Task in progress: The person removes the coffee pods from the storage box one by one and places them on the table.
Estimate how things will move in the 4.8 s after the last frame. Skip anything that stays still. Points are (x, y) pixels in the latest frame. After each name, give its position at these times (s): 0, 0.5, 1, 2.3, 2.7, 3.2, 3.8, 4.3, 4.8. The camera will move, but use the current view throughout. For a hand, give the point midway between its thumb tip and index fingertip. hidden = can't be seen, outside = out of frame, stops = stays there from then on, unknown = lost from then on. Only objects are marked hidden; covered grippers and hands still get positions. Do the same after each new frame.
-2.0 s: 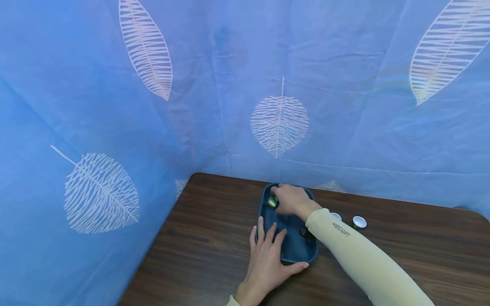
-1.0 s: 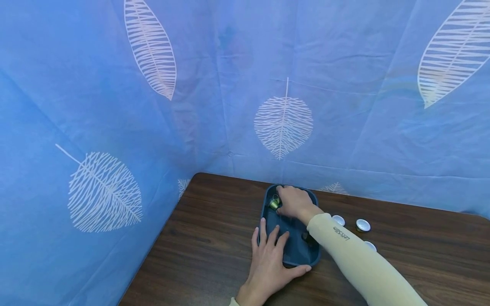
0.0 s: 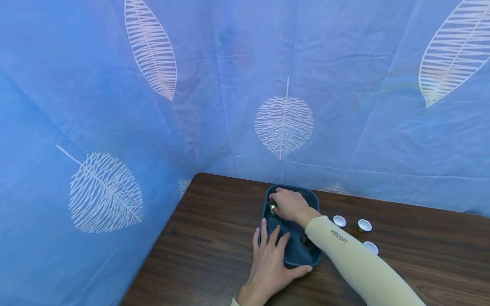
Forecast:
green coffee pod with silver lid: (273, 209) (274, 210) (286, 210) (324, 248) (324, 258) (324, 268) (336, 271) (371, 276) (405, 267)
right hand: (276, 205) (279, 213) (290, 215) (324, 257) (324, 265) (324, 272) (335, 277) (371, 279) (404, 270)

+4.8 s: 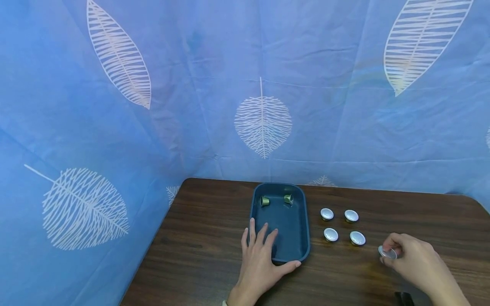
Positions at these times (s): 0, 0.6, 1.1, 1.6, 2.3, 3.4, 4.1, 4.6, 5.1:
green coffee pod with silver lid: (387, 253) (381, 250) (379, 249) (380, 244) (378, 242) stops
right hand: (387, 256) (381, 252) (380, 251) (382, 246) (379, 246) (351, 258) (333, 258) (306, 233) (286, 207)

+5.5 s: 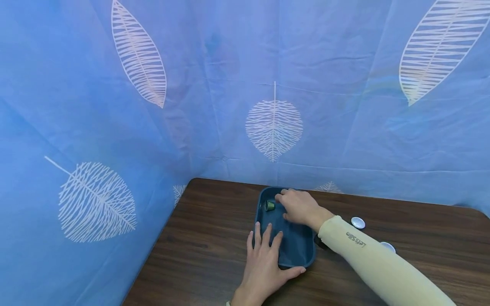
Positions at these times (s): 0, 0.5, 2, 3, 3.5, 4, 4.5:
right hand: (285, 208) (289, 209) (292, 218) (301, 224) (298, 221) (295, 223) (303, 225)

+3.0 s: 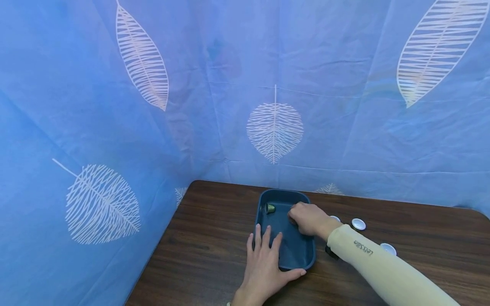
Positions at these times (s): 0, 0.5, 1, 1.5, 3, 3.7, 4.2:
green coffee pod with silver lid: (293, 220) (295, 220) (297, 220) (299, 220) (327, 243) (338, 237) (372, 227)
right hand: (302, 225) (299, 223) (296, 225) (304, 227) (326, 248) (341, 242) (373, 230)

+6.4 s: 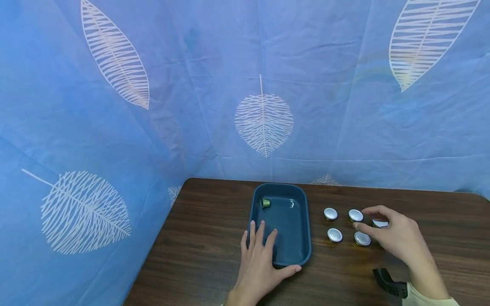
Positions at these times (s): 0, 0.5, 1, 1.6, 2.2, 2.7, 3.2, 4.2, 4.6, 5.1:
green coffee pod with silver lid: (266, 203) (266, 203) (266, 203) (266, 203) (266, 203) (264, 202) (263, 202) (268, 202) (272, 207) (276, 214)
right hand: (365, 217) (343, 231) (304, 228) (274, 208) (267, 208) (267, 208) (265, 207) (272, 202) (274, 216) (278, 215)

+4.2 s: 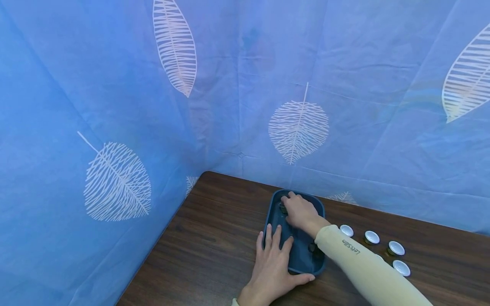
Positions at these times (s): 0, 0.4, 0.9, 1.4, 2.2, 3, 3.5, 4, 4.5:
green coffee pod with silver lid: (283, 210) (287, 215) (292, 222) (306, 229) (327, 247) (328, 255) (326, 261) (330, 258) (338, 260)
right hand: (289, 209) (291, 224) (297, 224) (308, 233) (327, 250) (334, 262) (331, 269) (337, 267) (345, 271)

